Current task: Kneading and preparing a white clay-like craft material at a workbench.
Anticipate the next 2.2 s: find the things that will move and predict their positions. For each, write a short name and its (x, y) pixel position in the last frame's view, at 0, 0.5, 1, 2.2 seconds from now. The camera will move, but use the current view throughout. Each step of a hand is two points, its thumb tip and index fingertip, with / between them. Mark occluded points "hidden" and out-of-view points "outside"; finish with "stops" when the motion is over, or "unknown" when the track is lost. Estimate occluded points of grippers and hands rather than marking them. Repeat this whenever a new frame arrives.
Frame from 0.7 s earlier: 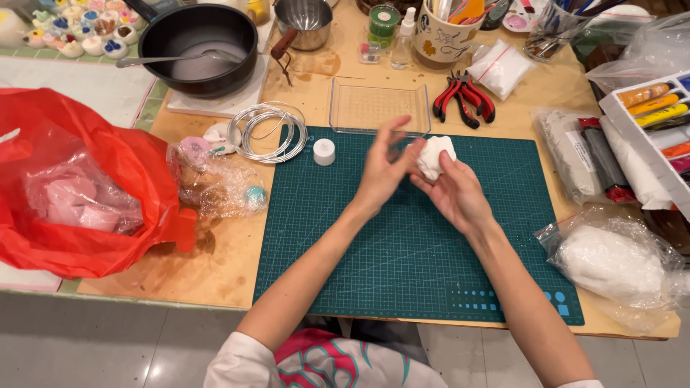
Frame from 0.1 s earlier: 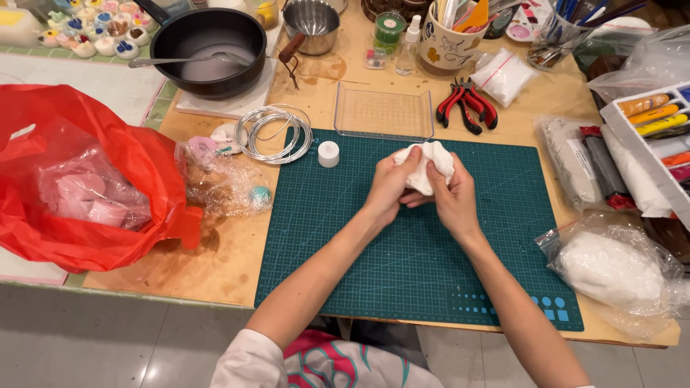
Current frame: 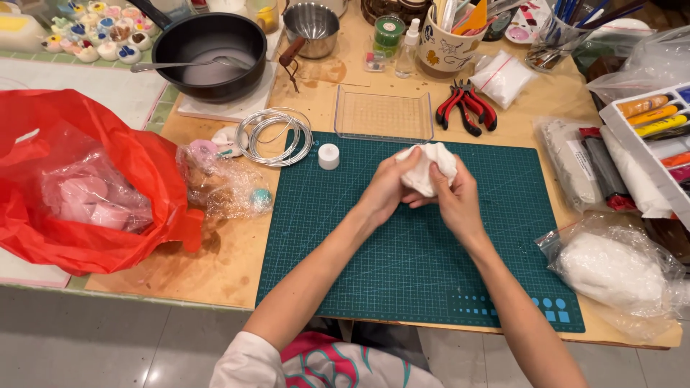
left hand: (412, 145)/(427, 153) (419, 158)/(414, 143) (421, 157)/(417, 151) (441, 162)/(433, 134)
right hand: (435, 162)/(427, 156) (425, 178)/(434, 145) (435, 167)/(420, 176) (456, 164)/(433, 159)

